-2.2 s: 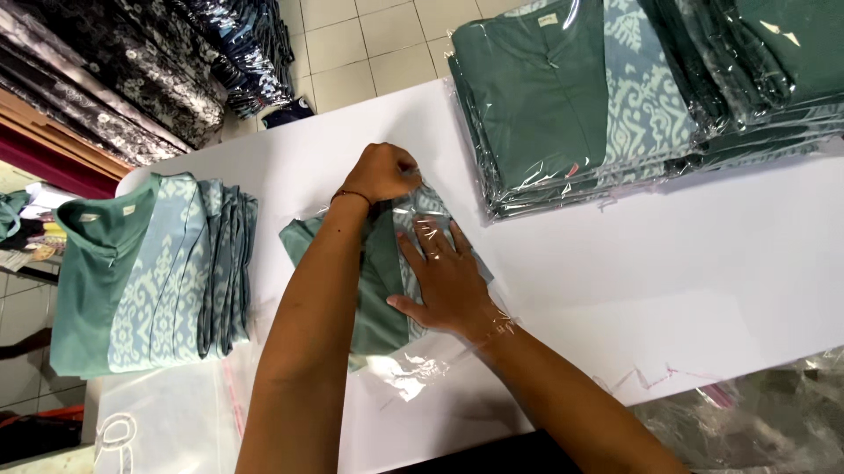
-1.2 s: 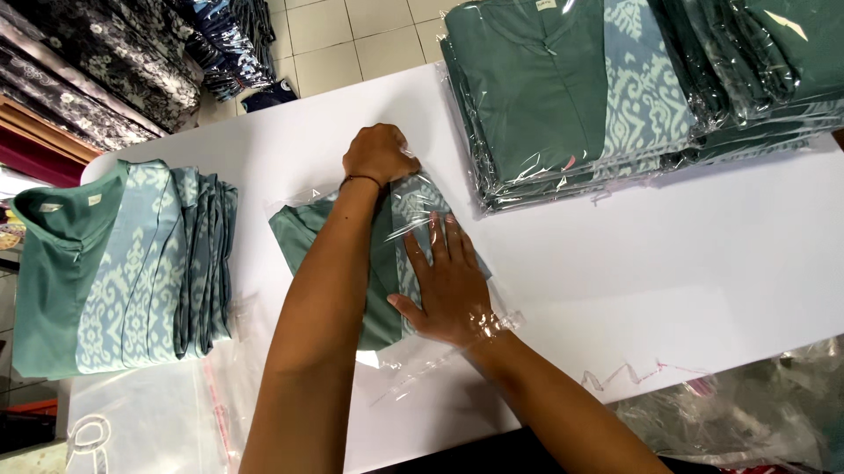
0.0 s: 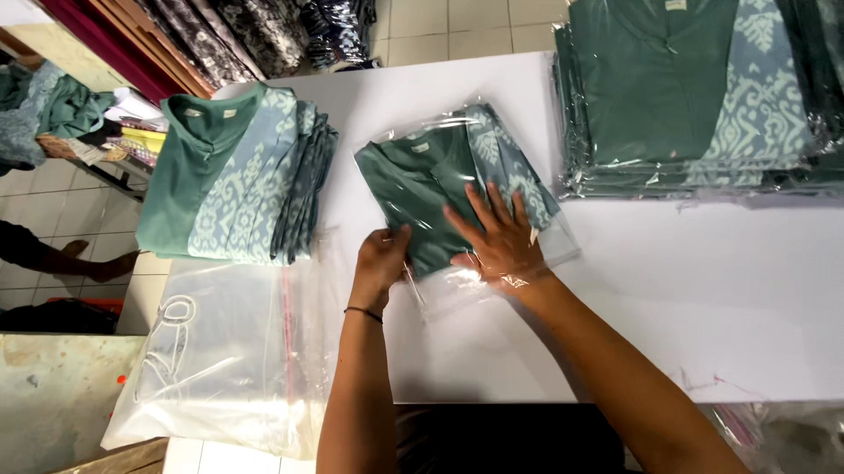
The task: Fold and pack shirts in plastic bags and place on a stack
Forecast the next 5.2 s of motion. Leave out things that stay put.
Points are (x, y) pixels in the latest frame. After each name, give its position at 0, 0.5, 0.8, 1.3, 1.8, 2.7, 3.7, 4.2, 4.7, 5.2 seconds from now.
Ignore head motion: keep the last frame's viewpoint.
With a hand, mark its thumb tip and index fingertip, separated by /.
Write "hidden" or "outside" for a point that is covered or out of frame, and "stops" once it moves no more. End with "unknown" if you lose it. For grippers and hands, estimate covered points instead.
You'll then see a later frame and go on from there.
green patterned shirt in clear plastic bag: (456, 198) (431, 173) (403, 129) (459, 197) (455, 196) (454, 194) (456, 175) stops
thin pink adhesive liner strip: hidden hidden hidden (475, 304) (465, 301) (466, 303) (474, 287) stops
left hand: (409, 231)/(404, 242) (395, 165)/(379, 182) (437, 106)/(443, 103) (457, 265)/(418, 204) (389, 285)/(414, 241) (407, 271)/(421, 239) (407, 251)/(418, 237) (403, 315)/(419, 267) (441, 165)/(433, 131) (441, 168)/(431, 136)
right hand: (455, 262)/(443, 215) (554, 242)/(544, 225) (520, 133)/(476, 141) (507, 200)/(540, 174) (524, 285)/(512, 229) (515, 251)/(513, 229) (527, 231)/(538, 210) (548, 286)/(555, 227) (446, 162)/(459, 115) (444, 163)/(457, 122)

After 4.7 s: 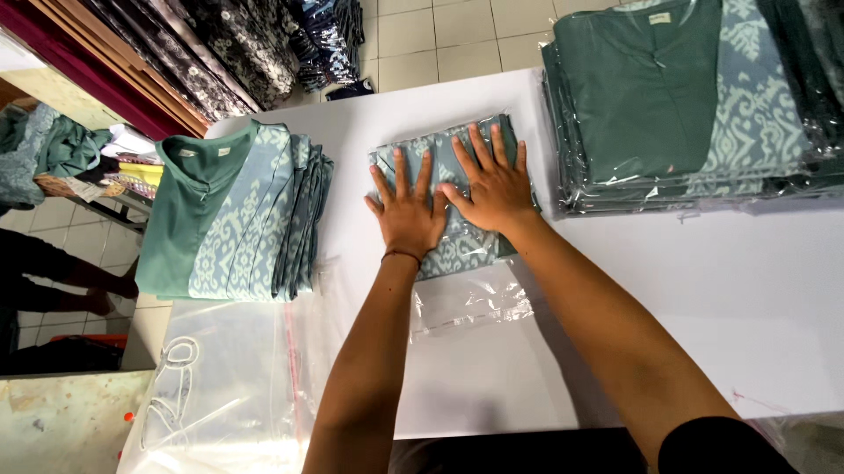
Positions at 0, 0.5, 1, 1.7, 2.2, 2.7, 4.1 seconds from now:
thin pink adhesive liner strip: (475, 320) (475, 320) (475, 320) (524, 313) (508, 317) (499, 321) (775, 319)
left hand: (441, 191)/(430, 156) (440, 193)/(428, 160) (396, 296)/(387, 305) (399, 320)/(392, 311) (400, 333)/(396, 323) (397, 334)/(392, 319) (415, 341)/(399, 316)
right hand: (446, 187)/(456, 139) (443, 188)/(453, 146) (428, 250)/(426, 204) (416, 314)/(412, 305) (410, 334)/(409, 334) (410, 338)/(412, 337) outside

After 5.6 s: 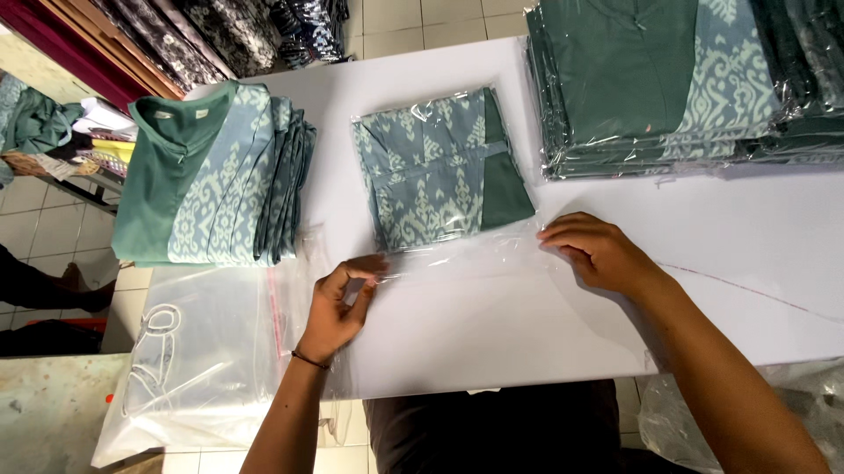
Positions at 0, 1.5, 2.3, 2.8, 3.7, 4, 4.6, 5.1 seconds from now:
left hand: (377, 279)/(379, 280) (346, 228)/(347, 235) (356, 231)/(361, 241) (356, 222)/(361, 232) (380, 241)/(377, 244) (405, 194)/(384, 177) (425, 155)/(417, 129) (425, 156)/(415, 131)
right hand: (559, 246)/(541, 247) (534, 229)/(532, 228) (538, 207)/(535, 205) (544, 193)/(540, 202) (533, 212)/(534, 208) (498, 174)/(499, 155) (426, 150)/(434, 114) (425, 153)/(434, 119)

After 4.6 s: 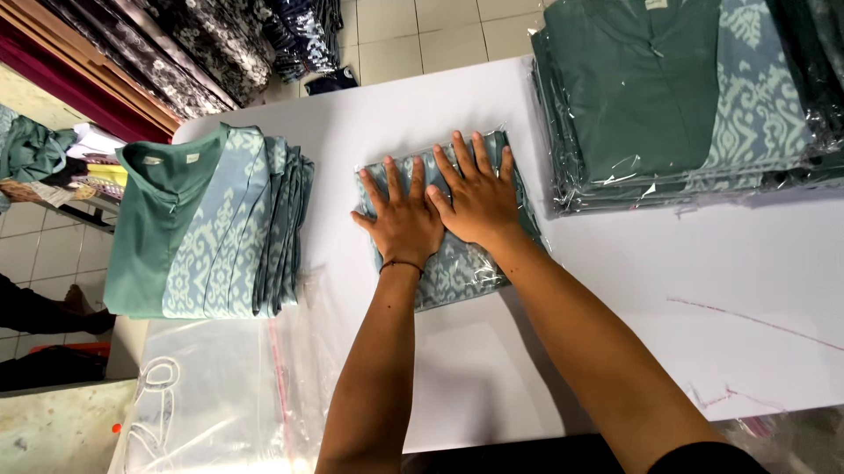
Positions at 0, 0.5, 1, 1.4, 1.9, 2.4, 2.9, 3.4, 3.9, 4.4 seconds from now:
green patterned shirt in clear plastic bag: (448, 220) (448, 220) (449, 237) (453, 242) (493, 203) (478, 278) (471, 274) (471, 274) (463, 287) (553, 132)
left hand: (429, 195)/(420, 166) (430, 197)/(418, 168) (428, 205)/(412, 175) (339, 208)/(331, 203) (365, 204)/(379, 207) (392, 216)/(380, 205) (453, 265)/(441, 228) (455, 255)/(440, 219) (407, 304)/(386, 312) (537, 146)/(531, 110)
right hand: (430, 191)/(437, 151) (430, 194)/(438, 156) (440, 241)/(444, 193) (456, 301)/(448, 288) (584, 226)/(565, 222) (543, 344)/(544, 343) (448, 247)/(461, 196) (447, 239)/(464, 189) (519, 271)/(543, 256) (714, 115)/(739, 85)

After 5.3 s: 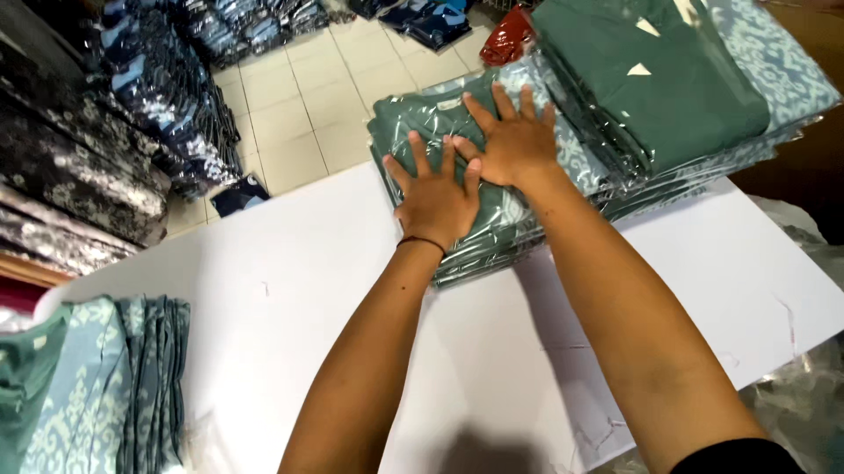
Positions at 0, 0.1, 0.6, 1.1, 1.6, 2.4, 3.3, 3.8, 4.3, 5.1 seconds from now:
folded green shirt with blue patterned panel: (46, 395) (46, 395) (46, 395) (46, 395) (46, 395) (46, 395) (174, 419) (167, 424) (211, 410) (351, 371)
left hand: (474, 159)/(446, 137) (476, 161)/(447, 138) (470, 169)/(442, 142) (339, 435)/(305, 412) outside outside/(89, 424) (70, 408)/(63, 378) (77, 465)/outside (146, 464)/outside (325, 391)/(278, 418)
right hand: (453, 137)/(466, 93) (454, 140)/(468, 96) (449, 143)/(465, 99) (331, 362)/(311, 332) (286, 467)/(265, 451) (148, 449)/(140, 446) (194, 394)/(191, 376) (173, 421)/(184, 401) (244, 425)/(243, 388) (392, 350)/(403, 341)

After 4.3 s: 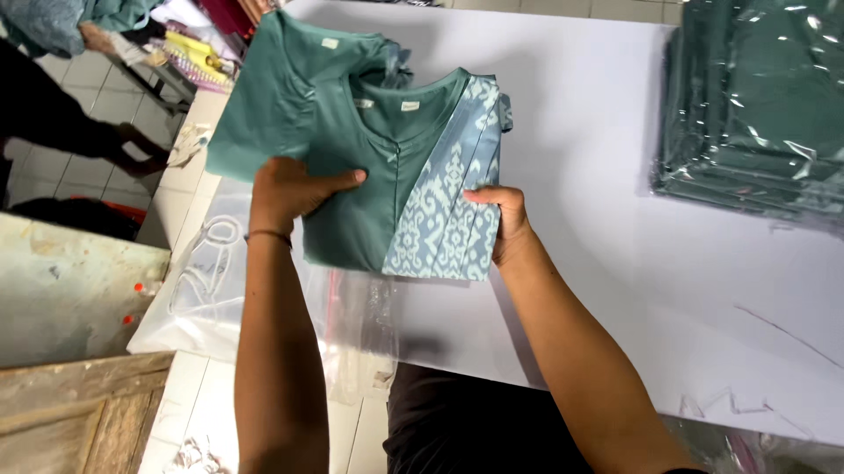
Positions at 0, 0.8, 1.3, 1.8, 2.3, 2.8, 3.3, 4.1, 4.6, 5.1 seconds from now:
folded green shirt with blue patterned panel: (406, 178) (538, 220) (541, 228) (557, 220) (582, 225) (547, 264) (542, 253) (442, 247) (442, 250) (430, 262)
left hand: (362, 182)/(315, 184) (519, 218)/(455, 217) (548, 224)/(467, 212) (577, 215)/(517, 201) (616, 272)/(608, 230) (615, 233)/(598, 198) (451, 251)/(431, 235) (377, 310)/(346, 296) (316, 303)/(331, 280) (335, 297)/(332, 294)
right hand: (462, 198)/(447, 173) (605, 219)/(606, 220) (588, 231)/(595, 219) (569, 208)/(615, 189) (562, 259)/(562, 209) (554, 270)/(542, 241) (539, 278)/(539, 247) (440, 277)/(440, 242) (449, 284)/(445, 237) (436, 291)/(431, 240)

